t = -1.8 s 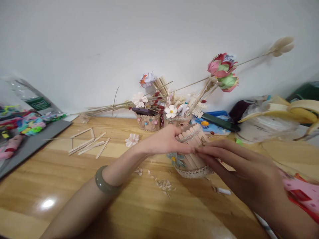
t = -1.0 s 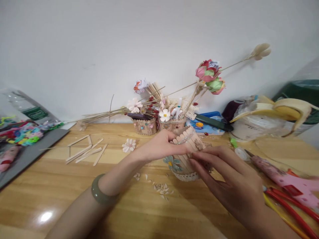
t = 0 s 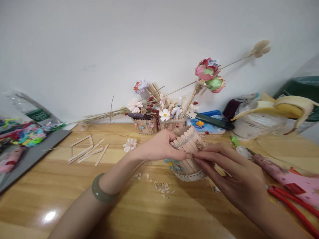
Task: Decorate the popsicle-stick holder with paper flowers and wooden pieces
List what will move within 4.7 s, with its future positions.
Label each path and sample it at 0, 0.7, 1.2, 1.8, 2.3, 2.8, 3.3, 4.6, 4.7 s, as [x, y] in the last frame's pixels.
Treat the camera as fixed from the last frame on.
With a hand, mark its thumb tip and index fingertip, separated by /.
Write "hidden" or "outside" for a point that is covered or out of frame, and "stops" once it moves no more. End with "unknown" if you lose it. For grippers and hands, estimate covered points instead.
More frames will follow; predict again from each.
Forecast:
popsicle-stick holder with lace trim and blue flower: [187, 155] [188, 155] [189, 156] [191, 156] [189, 155] [189, 156] [188, 155] [191, 164] [190, 164]
left hand: [189, 158]/[185, 158] [191, 158]/[187, 158] [192, 155]/[178, 160] [195, 164]/[187, 161] [193, 172]/[191, 160] [189, 159]/[184, 161] [187, 157]/[183, 161] [189, 162]/[185, 158] [190, 163]/[183, 160]
right hand: [200, 158]/[194, 157] [201, 158]/[196, 159] [205, 158]/[198, 159] [216, 160]/[200, 162] [202, 160]/[196, 157] [199, 157]/[193, 157] [199, 157]/[193, 156] [197, 155]/[195, 134] [193, 155]/[193, 133]

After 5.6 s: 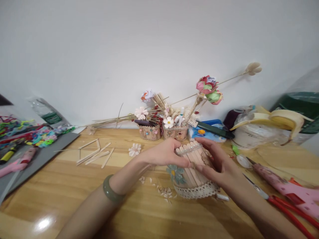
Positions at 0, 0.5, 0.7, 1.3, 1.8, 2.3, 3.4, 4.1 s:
popsicle-stick holder with lace trim and blue flower: [192, 171] [200, 159] [208, 151] [208, 147] [209, 147] [208, 148] [209, 157] [209, 157]
left hand: [193, 167]/[189, 164] [198, 155]/[198, 153] [207, 160]/[207, 155] [215, 163]/[220, 160] [223, 167]/[226, 161] [219, 167]/[220, 163] [212, 164]/[207, 146] [209, 165]/[205, 154]
right hand: [195, 161]/[195, 140] [218, 157]/[219, 153] [213, 160]/[217, 156] [219, 158]/[221, 157] [223, 159]/[222, 160] [224, 160]/[220, 161] [213, 159]/[212, 145] [212, 162]/[211, 146]

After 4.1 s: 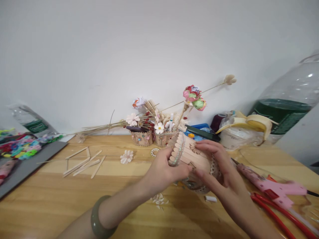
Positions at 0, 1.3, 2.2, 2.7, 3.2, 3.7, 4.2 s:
popsicle-stick holder with lace trim and blue flower: [194, 161] [193, 160] [178, 162] [176, 172] [188, 162] [190, 160] [193, 150]
left hand: [193, 168]/[191, 157] [194, 170]/[193, 158] [167, 134]/[169, 147] [170, 134]/[176, 142] [186, 161]/[186, 159] [186, 158]/[182, 158] [150, 122]/[149, 133]
right hand: [196, 165]/[195, 150] [198, 163]/[194, 163] [188, 162]/[192, 142] [180, 175]/[187, 141] [190, 164]/[200, 135] [191, 163]/[203, 133] [197, 153]/[211, 130]

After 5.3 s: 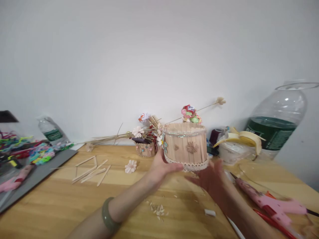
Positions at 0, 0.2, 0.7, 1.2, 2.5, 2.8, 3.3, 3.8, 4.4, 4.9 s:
popsicle-stick holder with lace trim and blue flower: [185, 146] [178, 141] [178, 142] [177, 143] [175, 143] stops
left hand: [185, 166]/[177, 145] [181, 159]/[171, 140] [186, 162]/[168, 141] [188, 163]/[164, 141] [188, 163]/[160, 140] [188, 163]/[160, 141] [190, 164]/[162, 144] [190, 164]/[163, 144] [189, 164]/[161, 144] [185, 161]/[161, 143]
right hand: [215, 156]/[191, 151] [198, 165]/[190, 173] [192, 156]/[199, 152] [198, 163]/[198, 170] [200, 158]/[203, 164] [198, 155]/[197, 155] [190, 151]/[190, 155] [196, 155]/[194, 155] [198, 157]/[194, 163] unknown

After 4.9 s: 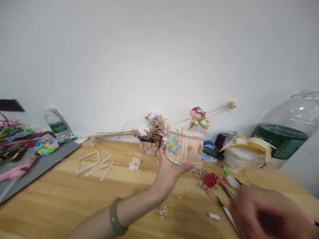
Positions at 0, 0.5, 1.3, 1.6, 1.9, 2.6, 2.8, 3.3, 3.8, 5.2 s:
popsicle-stick holder with lace trim and blue flower: [184, 147] [197, 155] [202, 157] [199, 160] [201, 160] [193, 163] [190, 161] [194, 172] [186, 168] [200, 171]
left hand: [194, 163]/[168, 143] [189, 166]/[184, 148] [177, 163]/[177, 162] [174, 150]/[175, 153] [171, 140]/[170, 146] [185, 164]/[186, 150] [189, 176]/[190, 163] [172, 166]/[176, 171] [168, 160]/[173, 167] [182, 172]/[181, 175]

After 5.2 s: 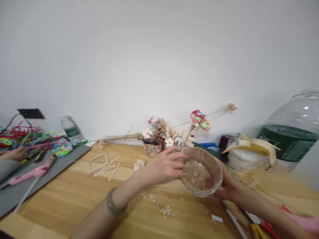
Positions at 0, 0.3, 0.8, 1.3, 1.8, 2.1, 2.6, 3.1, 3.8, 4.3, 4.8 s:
popsicle-stick holder with lace trim and blue flower: [200, 172] [188, 173] [190, 178] [188, 175] stops
white flower with yellow center and thin stem: [169, 141] [169, 141] [169, 141] [169, 141] [169, 141] [170, 142] [171, 143] [169, 142] [157, 134] [136, 125] [104, 121]
left hand: [182, 173]/[181, 176] [178, 176]/[175, 176] [180, 181]/[178, 177] [176, 178]/[177, 176] [157, 145]/[162, 145] [162, 148]/[165, 145] [168, 144]/[168, 143] [168, 141]/[168, 140] [156, 134]/[155, 135] [136, 124]/[135, 126] [103, 122]/[104, 124]

